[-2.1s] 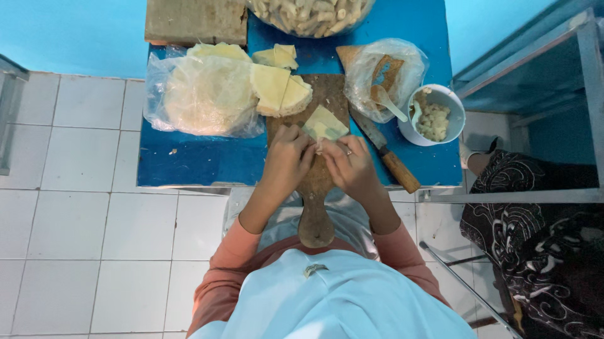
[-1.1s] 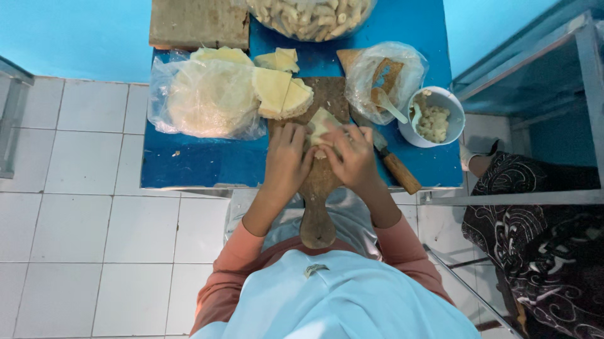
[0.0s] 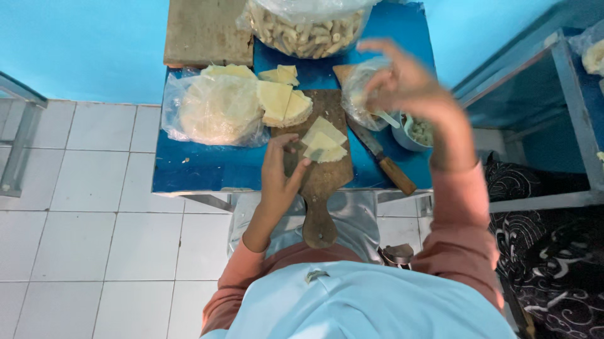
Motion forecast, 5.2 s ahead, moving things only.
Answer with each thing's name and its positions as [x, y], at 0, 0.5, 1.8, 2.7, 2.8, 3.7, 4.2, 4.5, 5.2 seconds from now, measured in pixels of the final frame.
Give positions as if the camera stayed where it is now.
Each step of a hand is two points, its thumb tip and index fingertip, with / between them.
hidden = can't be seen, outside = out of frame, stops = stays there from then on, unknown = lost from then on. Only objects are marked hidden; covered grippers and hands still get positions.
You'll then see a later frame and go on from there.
white plastic spoon: [385, 116] [377, 107] [389, 103] [334, 148] [330, 154] [374, 114] stops
left hand: [310, 160]/[296, 139] [309, 159]/[294, 139] [312, 158]/[309, 144] [312, 152]/[309, 140] [312, 151]/[309, 140] [318, 155]/[319, 145] [319, 156]/[318, 151] stops
right hand: [376, 103]/[366, 48] [378, 118]/[388, 83] [414, 97]/[423, 82] [360, 161]/[361, 153] [359, 176]/[353, 170] [342, 154]/[351, 127] [329, 155]/[337, 130] [323, 161]/[328, 138] [327, 159]/[332, 130]

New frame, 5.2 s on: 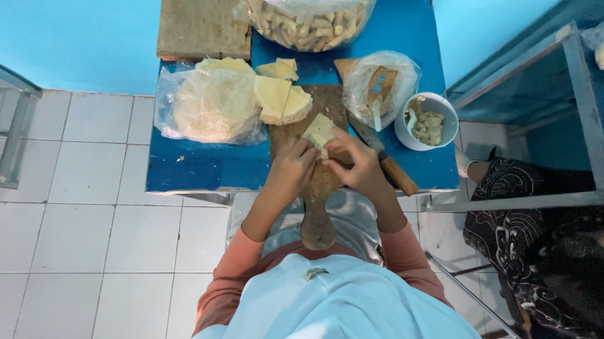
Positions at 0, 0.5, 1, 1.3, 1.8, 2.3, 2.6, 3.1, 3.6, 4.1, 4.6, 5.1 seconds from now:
triangular pastry wrapper: [323, 152] [320, 149] [320, 146] [320, 144] [319, 141] [321, 140] [318, 140] [315, 136] [318, 148] [324, 148] [354, 139] hidden
left hand: [316, 162]/[316, 155] [314, 156]/[316, 148] [311, 152]/[314, 147] [310, 148]/[312, 139] [310, 146]/[311, 140] [312, 145]/[310, 141] [310, 141]/[309, 137] [308, 144]/[309, 129] [313, 154]/[312, 144] [316, 156]/[316, 143] [321, 160]/[316, 138] [321, 161]/[316, 138]
right hand: [327, 160]/[332, 130] [327, 150]/[320, 126] [324, 148]/[321, 128] [325, 144]/[322, 131] [325, 142]/[321, 128] [329, 146]/[331, 125] [327, 144]/[324, 130] [332, 142]/[322, 123] [326, 147]/[328, 125] [325, 153]/[330, 121] [357, 139]/[364, 93] [377, 71]/[382, 34]

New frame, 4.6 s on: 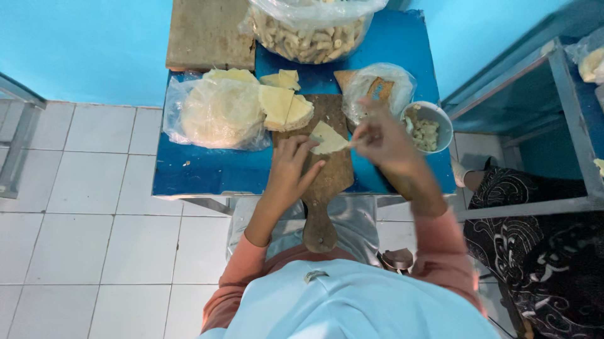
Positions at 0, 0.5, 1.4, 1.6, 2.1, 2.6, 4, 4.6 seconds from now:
white plastic spoon: [375, 119] [375, 119] [375, 105] [375, 101] [393, 103] [356, 132] [376, 121] [376, 121]
triangular pastry wrapper: [327, 138] [327, 138] [327, 138] [327, 138] [327, 138] [327, 138] [338, 133] [331, 134]
left hand: [322, 164]/[318, 142] [322, 165]/[317, 143] [323, 165]/[318, 144] [322, 164]/[318, 144] [312, 158]/[302, 138] [315, 151]/[310, 143] [322, 150]/[328, 136] [321, 150]/[327, 140]
right hand: [357, 144]/[362, 101] [374, 80]/[378, 47] [387, 90]/[381, 69] [385, 109]/[381, 88] [425, 98]/[433, 80] [387, 128]/[393, 107] [345, 142]/[349, 123] [339, 142]/[349, 115]

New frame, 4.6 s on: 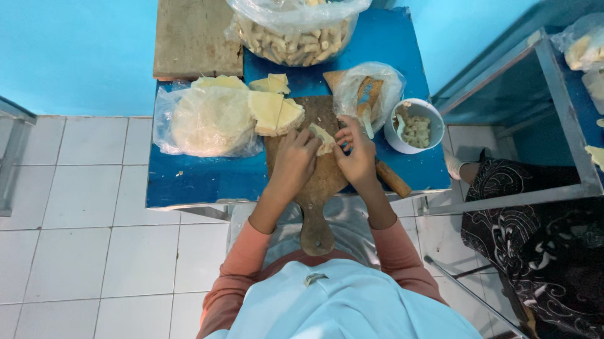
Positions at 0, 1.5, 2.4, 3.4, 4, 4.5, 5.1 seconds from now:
triangular pastry wrapper: [323, 139] [318, 137] [317, 132] [312, 127] [309, 122] [304, 143] hidden
left hand: [314, 153]/[320, 143] [315, 154]/[314, 148] [315, 144]/[314, 141] [307, 136]/[308, 126] [279, 146]/[278, 142] [289, 154]/[270, 131] [251, 151]/[236, 136]
right hand: [332, 144]/[340, 117] [325, 149]/[330, 116] [325, 142]/[317, 117] [320, 128]/[312, 105] [317, 124]/[309, 95] [311, 148]/[304, 110] [278, 134]/[268, 98]

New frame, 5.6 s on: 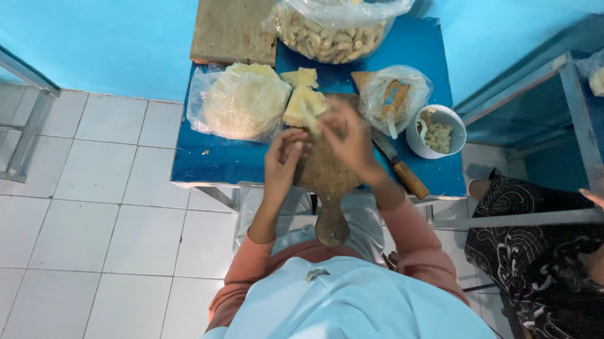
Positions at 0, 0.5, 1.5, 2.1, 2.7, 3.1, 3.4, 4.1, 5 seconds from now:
triangular pastry wrapper: hidden hidden [345, 179] [346, 181] [339, 119] [338, 125] [339, 128] [344, 122] [344, 122]
triangular pastry wrapper: hidden hidden hidden hidden hidden hidden hidden [323, 165] [342, 163]
triangular pastry wrapper: [312, 123] [344, 168] [338, 176] [329, 175] [299, 168] [299, 166] [300, 166] [319, 164] [314, 162]
left hand: [299, 145]/[301, 135] [335, 180]/[334, 176] [340, 181]/[337, 177] [323, 177]/[322, 176] [287, 168]/[290, 166] [289, 166]/[292, 166] [292, 167]/[293, 167] [319, 176]/[317, 174] [301, 166]/[303, 166]
right hand: [321, 126]/[325, 100] [341, 181]/[357, 154] [349, 182]/[365, 150] [359, 177]/[367, 155] [344, 142]/[337, 123] [345, 139]/[353, 116] [357, 132]/[361, 108] [319, 191]/[329, 157] [357, 167]/[360, 149]

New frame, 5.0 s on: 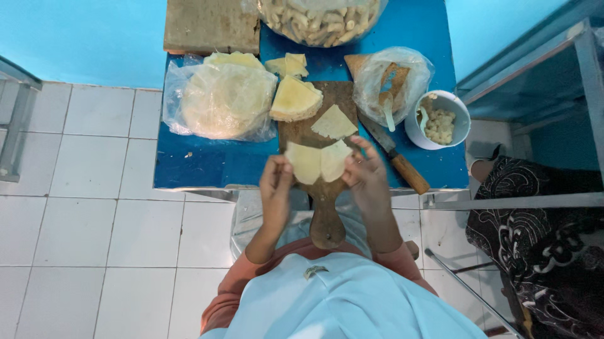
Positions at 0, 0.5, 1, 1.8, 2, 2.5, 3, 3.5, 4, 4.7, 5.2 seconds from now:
triangular pastry wrapper: [335, 160] [325, 127] [336, 127] stops
triangular pastry wrapper: [304, 162] [282, 163] [308, 167] [336, 142] stops
triangular pastry wrapper: hidden hidden hidden hidden hidden hidden [286, 86] [343, 170] [332, 171] [301, 162] [285, 156]
triangular pastry wrapper: hidden hidden hidden hidden hidden hidden hidden hidden [336, 173] [360, 154] [332, 152]
left hand: [291, 166]/[293, 166] [267, 162]/[269, 164] [307, 170]/[290, 165] [327, 144]/[325, 135] [327, 147]/[326, 134] [305, 123]/[303, 102] [283, 79]/[280, 80] [328, 170]/[328, 156] [331, 181]/[329, 175] [284, 170]/[290, 165] [269, 165]/[276, 161]
right hand: [351, 164]/[354, 143] [335, 140]/[332, 127] [333, 174]/[341, 145] [348, 142]/[367, 109] [348, 141]/[362, 116] [352, 146]/[367, 126] [356, 152]/[366, 135] [343, 175]/[361, 142] [341, 196]/[359, 168] [376, 156]/[388, 127] [343, 168]/[336, 158]

